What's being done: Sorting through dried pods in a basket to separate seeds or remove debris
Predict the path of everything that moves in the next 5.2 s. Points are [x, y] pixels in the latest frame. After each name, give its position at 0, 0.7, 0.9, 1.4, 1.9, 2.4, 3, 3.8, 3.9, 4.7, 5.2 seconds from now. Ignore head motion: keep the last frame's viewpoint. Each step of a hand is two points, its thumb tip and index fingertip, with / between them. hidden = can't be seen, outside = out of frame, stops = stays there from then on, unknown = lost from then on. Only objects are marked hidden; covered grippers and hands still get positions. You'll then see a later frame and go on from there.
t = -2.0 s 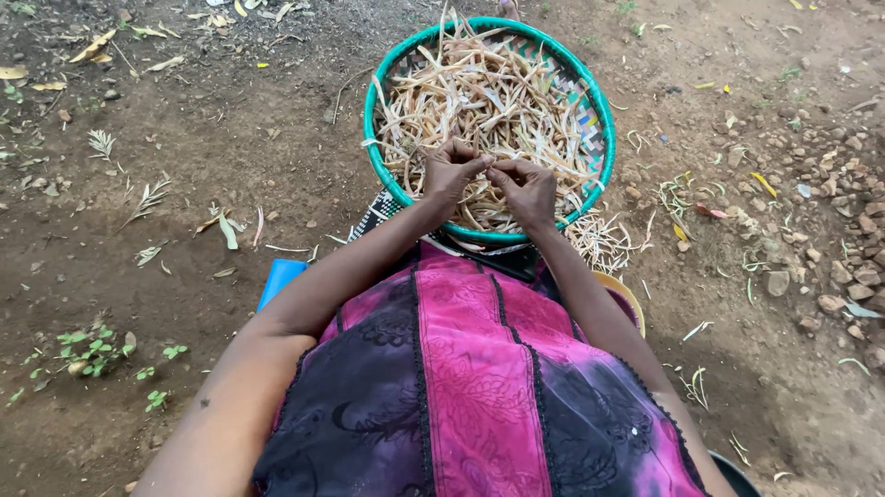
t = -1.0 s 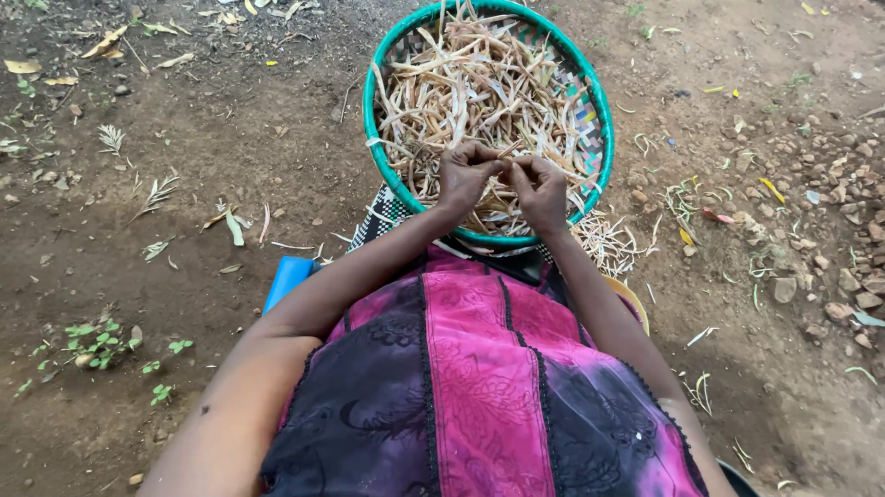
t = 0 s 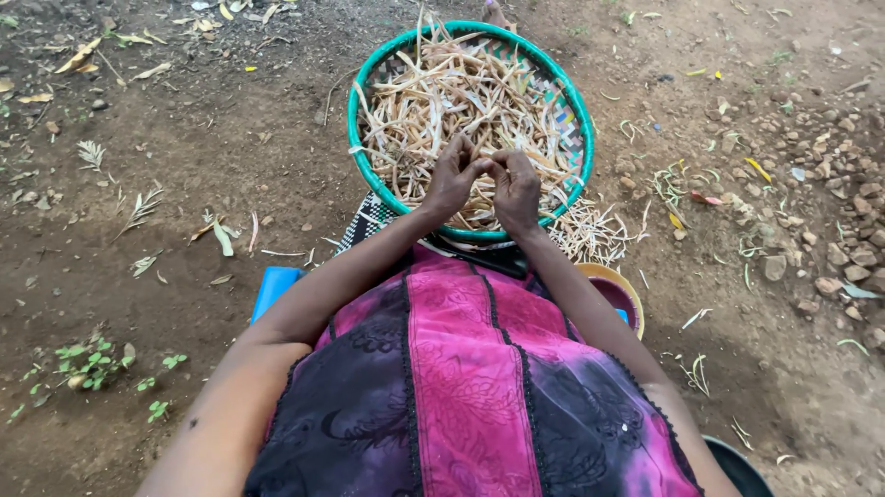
left hand: [488, 157]/[477, 157] [470, 146]/[469, 156] [471, 146]/[471, 159] [504, 175]/[493, 161] [497, 180]/[492, 177] [490, 176]/[483, 176] [494, 176]/[490, 181] [483, 155]/[482, 155] [493, 155]/[487, 154] [481, 161]/[482, 162] [484, 162]/[485, 163]
right hand: [491, 158]/[490, 162] [471, 166]/[477, 159] [471, 170]/[472, 168] [501, 155]/[503, 157] [504, 150]/[510, 154] [503, 150]/[515, 158] [515, 148]/[520, 143] [479, 163]/[479, 167] [484, 161]/[478, 166] [482, 174]/[483, 178] [483, 174]/[480, 178]

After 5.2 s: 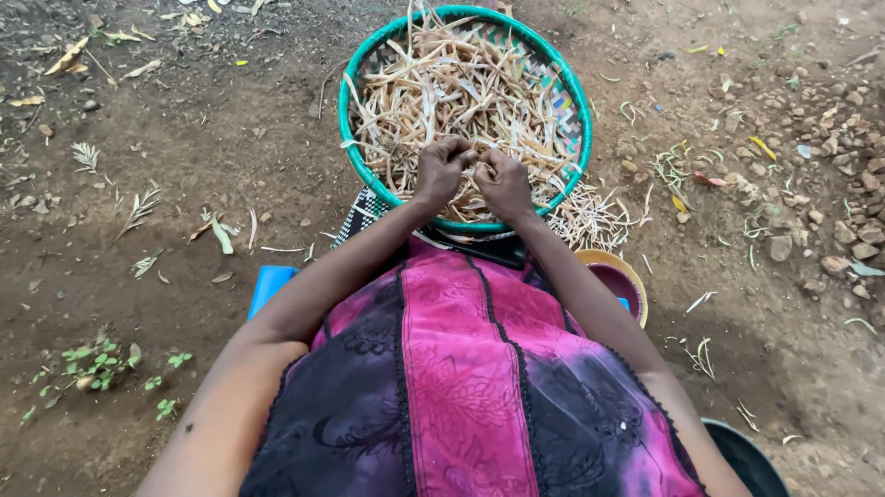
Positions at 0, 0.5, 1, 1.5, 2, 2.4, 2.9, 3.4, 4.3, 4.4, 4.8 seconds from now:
dried bean pod: [477, 156] [485, 162] [471, 156] [478, 161] [479, 153] [475, 152] [739, 123] hidden hidden hidden hidden
left hand: [479, 153]/[480, 154] [483, 156]/[475, 161] [473, 158]/[474, 149] [482, 164]/[479, 158] [484, 155]/[478, 168] [468, 149]/[474, 150] [447, 150]/[461, 137] [452, 150]/[461, 131] [474, 144]/[464, 118] [473, 134]/[464, 116] [454, 134]/[445, 136]
right hand: [478, 165]/[475, 169] [480, 166]/[474, 166] [473, 161]/[480, 162] [490, 155]/[490, 161] [486, 158]/[486, 162] [486, 140]/[485, 144] outside [655, 95]/[666, 71] [490, 121]/[492, 103] [480, 120]/[479, 118] [478, 153]/[481, 111]

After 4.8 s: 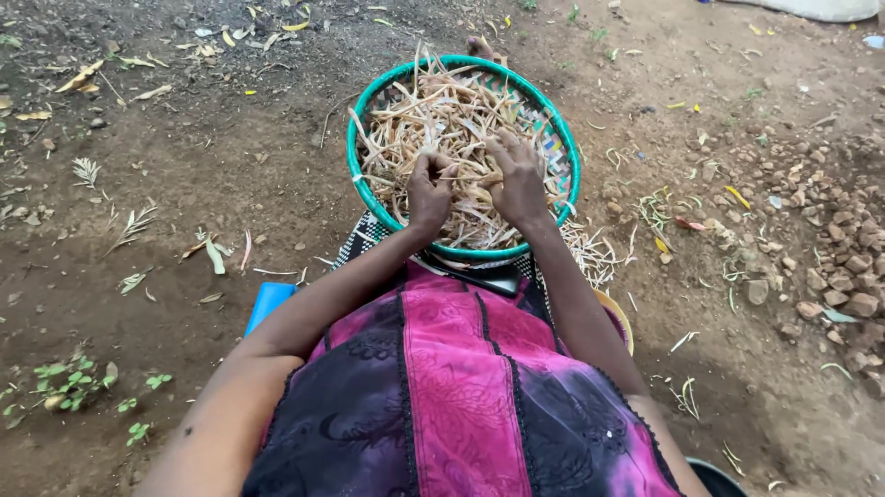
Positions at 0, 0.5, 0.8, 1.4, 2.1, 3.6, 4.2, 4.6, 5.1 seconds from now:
left hand: [458, 166]/[449, 167] [456, 164]/[455, 149] [439, 152]/[445, 145] [473, 181]/[462, 168] [456, 164]/[451, 171] [455, 158]/[466, 168] [444, 160]/[447, 166] [418, 158]/[423, 162] [437, 162]/[440, 163]
right hand: [479, 185]/[484, 147] [503, 166]/[501, 139] [457, 204]/[456, 184] [485, 176]/[485, 170] [489, 173]/[516, 125] [482, 167]/[499, 122] [482, 166]/[481, 144] [467, 192]/[493, 140] [497, 193]/[503, 157]

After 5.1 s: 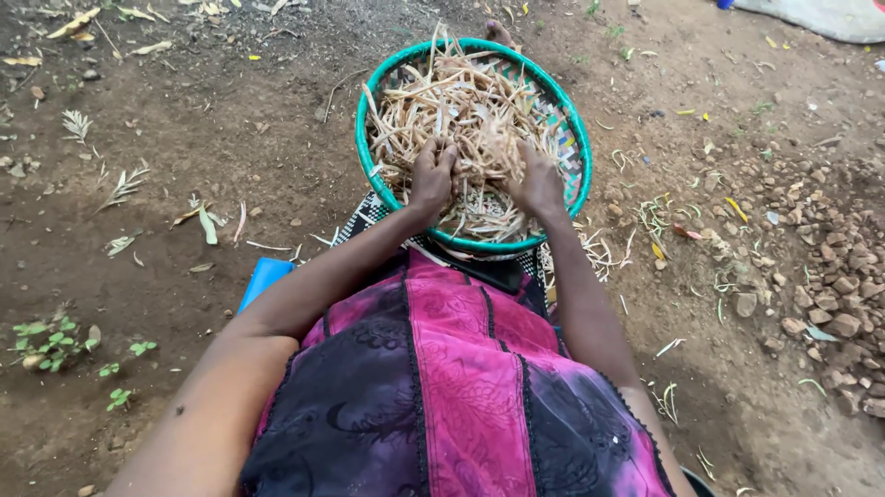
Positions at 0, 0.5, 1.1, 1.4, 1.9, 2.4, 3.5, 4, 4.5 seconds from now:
handful of dried bean pods: [491, 148] [512, 122] [493, 161] hidden hidden hidden hidden hidden hidden
left hand: [450, 146]/[453, 148] [454, 141]/[452, 142] [472, 176]/[480, 163] [463, 180]/[468, 163] [485, 168]/[458, 144] [486, 157]/[480, 153] [465, 146]/[462, 172] [434, 132]/[422, 129] [425, 138]/[432, 158]
right hand: [506, 183]/[515, 147] [508, 139]/[522, 111] [504, 176]/[504, 163] [498, 164]/[498, 158] [483, 176]/[491, 175] [476, 172]/[480, 173] [506, 153]/[510, 161] [504, 161]/[496, 166] [469, 168]/[472, 172]

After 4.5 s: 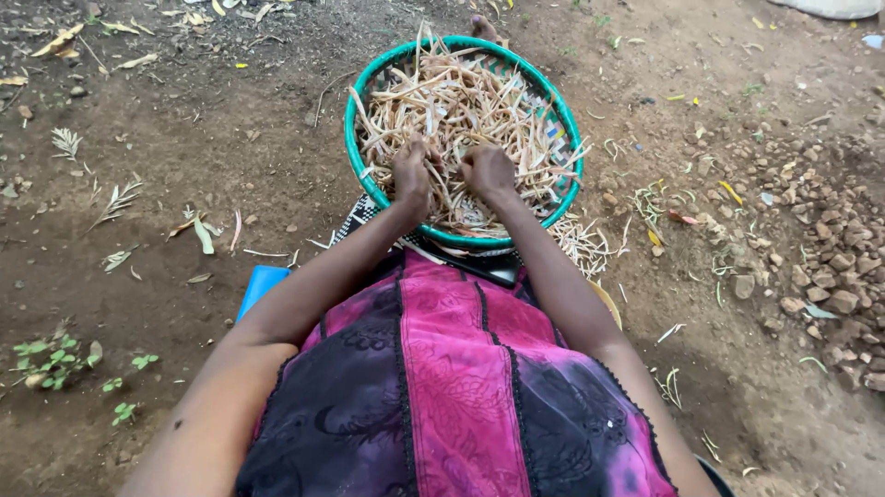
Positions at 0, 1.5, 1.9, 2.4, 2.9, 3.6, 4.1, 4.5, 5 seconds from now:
dried bean pod: hidden [447, 165] [478, 145] [468, 164] [472, 161] [472, 159] [463, 166] hidden hidden
left hand: [413, 139]/[422, 158] [419, 133]/[439, 144] [461, 141]/[454, 145] [476, 148]/[462, 154] [477, 154]/[468, 154] [465, 158]/[455, 166] [469, 157]/[454, 153] [453, 145]/[451, 143] [485, 161]/[462, 132]
right hand: [460, 166]/[463, 170] [471, 188]/[473, 181] [496, 141]/[497, 148] [463, 171]/[466, 175] [467, 167]/[466, 171] [471, 165]/[477, 165] [462, 173]/[467, 171] [452, 174]/[458, 152] [456, 186]/[450, 176]

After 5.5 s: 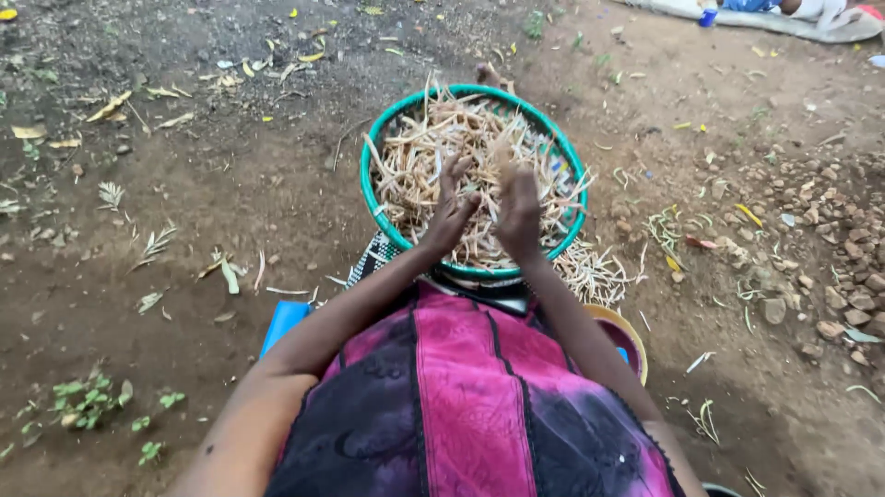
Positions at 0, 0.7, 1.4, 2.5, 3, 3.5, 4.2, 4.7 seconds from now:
left hand: [482, 194]/[460, 155] [482, 230]/[478, 226] [442, 175]/[451, 177] [492, 190]/[483, 192] [485, 208]/[484, 201] [480, 191]/[473, 195] [483, 193]/[481, 188] [488, 199]/[477, 195]
right hand: [506, 185]/[495, 191] [505, 203]/[505, 202] [514, 189]/[509, 189] [502, 186]/[498, 182] [511, 183]/[508, 181] [502, 185]/[489, 185] [499, 190]/[493, 184] [493, 188]/[483, 185]

